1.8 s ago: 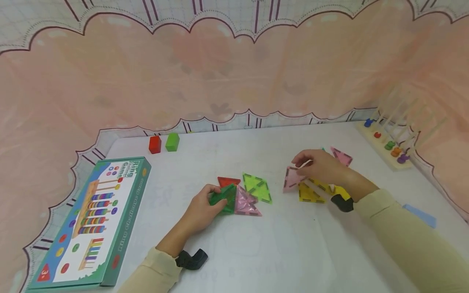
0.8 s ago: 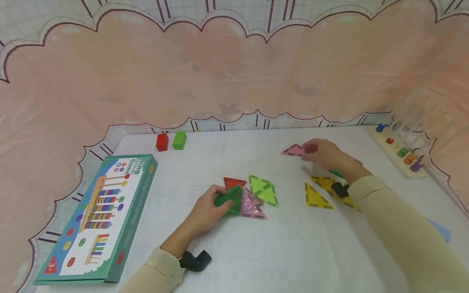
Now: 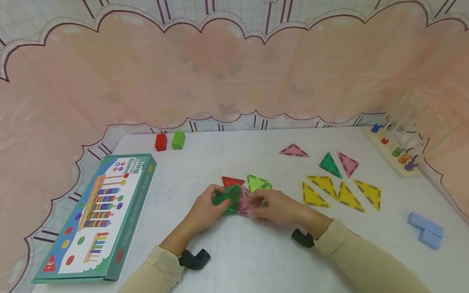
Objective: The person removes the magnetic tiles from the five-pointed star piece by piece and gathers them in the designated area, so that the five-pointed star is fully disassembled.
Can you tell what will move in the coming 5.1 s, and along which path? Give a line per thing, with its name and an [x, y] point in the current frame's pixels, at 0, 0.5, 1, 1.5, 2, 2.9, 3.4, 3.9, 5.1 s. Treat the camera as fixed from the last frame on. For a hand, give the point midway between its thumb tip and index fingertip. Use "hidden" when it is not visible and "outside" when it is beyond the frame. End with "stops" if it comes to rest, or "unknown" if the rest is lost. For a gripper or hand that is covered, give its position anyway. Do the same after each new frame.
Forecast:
pink right-triangle magnetic tile: [248, 208] [250, 211] [249, 208] [256, 216] [285, 178] [291, 166] [288, 165] [287, 162] [294, 164]
right hand: [245, 209] [249, 213] [247, 210] [255, 213] [283, 179] [292, 162] [284, 165] [281, 166] [241, 212]

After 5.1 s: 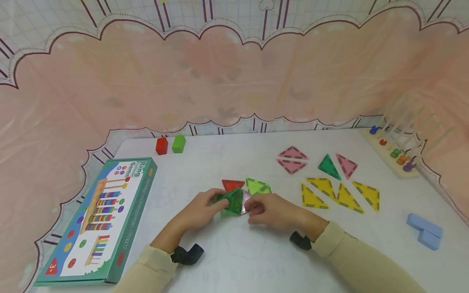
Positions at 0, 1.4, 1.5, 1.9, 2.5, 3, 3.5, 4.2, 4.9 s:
dark green triangular magnetic tile: [235, 203] [235, 215] [235, 215] [235, 217] [236, 224] [234, 227] [232, 229] [227, 227] [225, 227]
dark green triangular magnetic tile: [225, 199] [222, 210] [222, 210] [222, 208] [226, 209] [224, 205] stops
left hand: [223, 196] [223, 208] [223, 208] [224, 207] [225, 208] [221, 203] stops
right hand: [240, 214] [238, 211] [239, 211] [237, 209] [236, 209] [239, 218] [234, 222] [230, 220] [231, 225]

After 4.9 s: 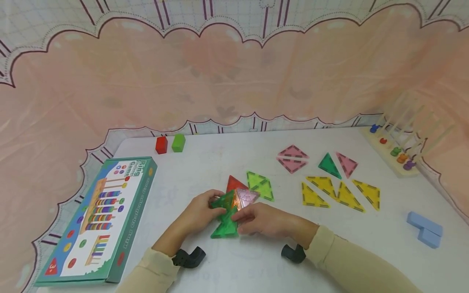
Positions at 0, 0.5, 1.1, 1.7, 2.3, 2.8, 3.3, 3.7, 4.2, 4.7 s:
dark green triangular magnetic tile: [226, 226] [273, 219] [319, 218] [331, 229] [334, 228] [334, 226] [334, 226] [335, 226] [335, 238] [335, 238]
dark green triangular magnetic tile: [224, 203] [224, 205] [225, 205] [225, 207] [276, 231] [302, 235] [310, 233] stops
left hand: [222, 202] [221, 202] [221, 202] [223, 204] [275, 230] [296, 238] [300, 233] [295, 232] [244, 196] [237, 186]
right hand: [231, 225] [271, 215] [314, 211] [325, 226] [326, 223] [326, 221] [326, 221] [326, 220] [309, 202] [264, 190]

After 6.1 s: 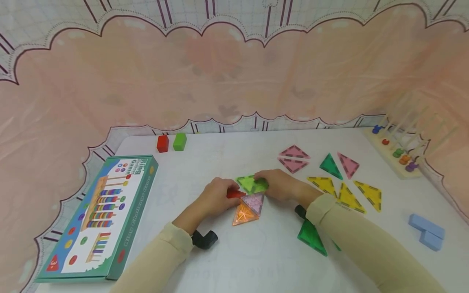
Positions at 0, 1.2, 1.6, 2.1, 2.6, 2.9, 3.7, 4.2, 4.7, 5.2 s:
lime green triangular magnetic tile: [245, 183] [238, 187] [236, 188] [234, 185] [241, 171] stops
lime green triangular magnetic tile: [259, 186] [253, 193] [263, 183] [262, 172] [269, 171] stops
red triangular magnetic tile: [234, 194] [224, 200] [224, 200] [224, 200] [224, 200] [224, 200] [221, 201] [216, 195] [216, 181] [214, 181]
small pink equilateral magnetic tile: [254, 203] [254, 203] [254, 203] [254, 203] [254, 203] [254, 203] [233, 218] [244, 212] [253, 212] [257, 211]
left hand: [237, 193] [237, 190] [235, 193] [233, 186] [237, 172] [233, 172] [218, 200] [215, 196] [219, 184] [244, 209]
right hand: [254, 184] [248, 190] [259, 179] [252, 173] [260, 172] [260, 172] [236, 208] [245, 206] [254, 205] [256, 206]

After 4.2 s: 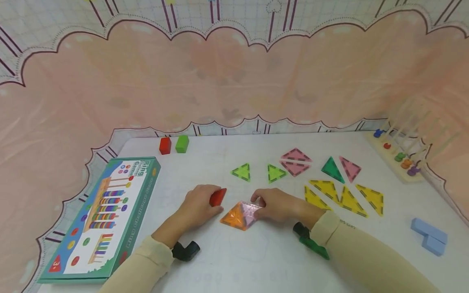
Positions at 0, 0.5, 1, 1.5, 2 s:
red triangular magnetic tile: [218, 197] [218, 183] stops
small pink equilateral magnetic tile: [250, 212] [258, 212] [261, 212] [285, 199] [281, 199]
orange triangular magnetic tile: [235, 217] [235, 217] [250, 215] [250, 214] [254, 197]
left hand: [217, 198] [221, 187] [246, 211] [243, 211] [246, 199]
right hand: [248, 209] [256, 207] [258, 208] [283, 196] [285, 198]

